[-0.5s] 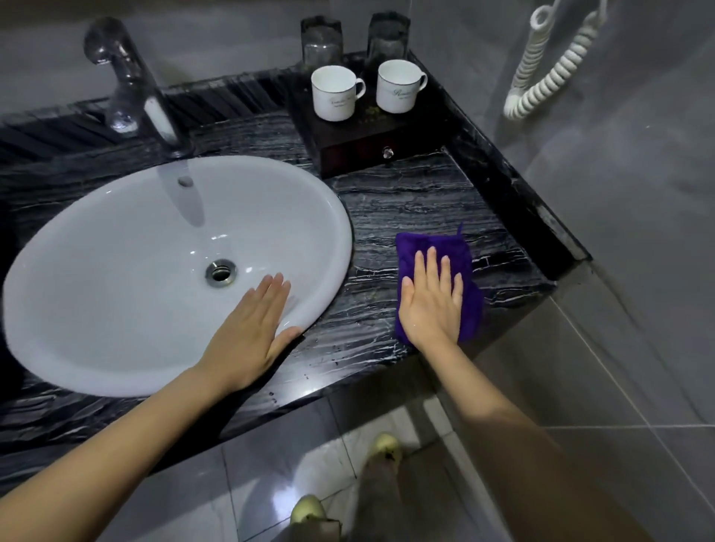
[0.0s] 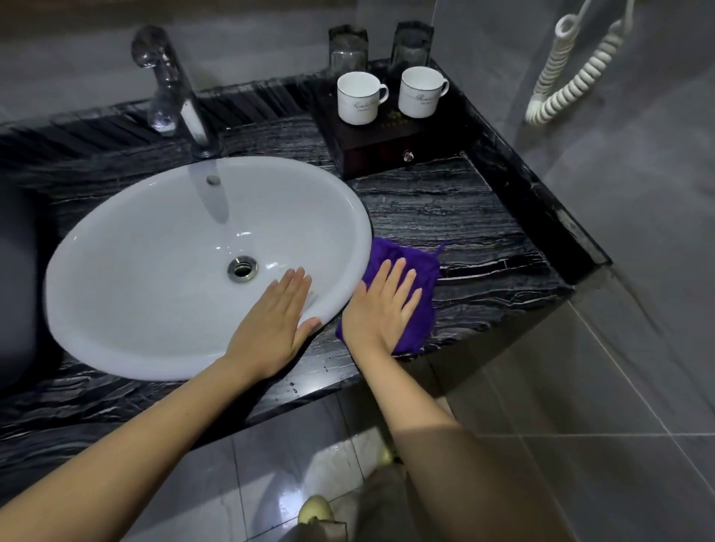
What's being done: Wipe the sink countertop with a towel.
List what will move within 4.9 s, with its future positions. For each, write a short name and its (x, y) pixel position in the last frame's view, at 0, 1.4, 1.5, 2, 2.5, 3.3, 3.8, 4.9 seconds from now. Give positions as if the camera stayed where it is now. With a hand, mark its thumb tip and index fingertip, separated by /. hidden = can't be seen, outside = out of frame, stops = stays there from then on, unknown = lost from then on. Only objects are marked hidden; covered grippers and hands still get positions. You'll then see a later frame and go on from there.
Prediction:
purple towel: (393, 296) (332, 353) (326, 360) (275, 397) (263, 398) (125, 435) (40, 449) outside
left hand: (318, 315)/(302, 277) (257, 348)/(236, 309) (245, 351)/(228, 314) (229, 360)/(216, 318) (102, 414)/(88, 371) outside outside outside
right hand: (362, 283)/(390, 260) (295, 367)/(336, 333) (289, 374)/(328, 342) (237, 430)/(272, 384) (243, 434)/(259, 380) (73, 464)/(112, 405) outside outside/(9, 420)

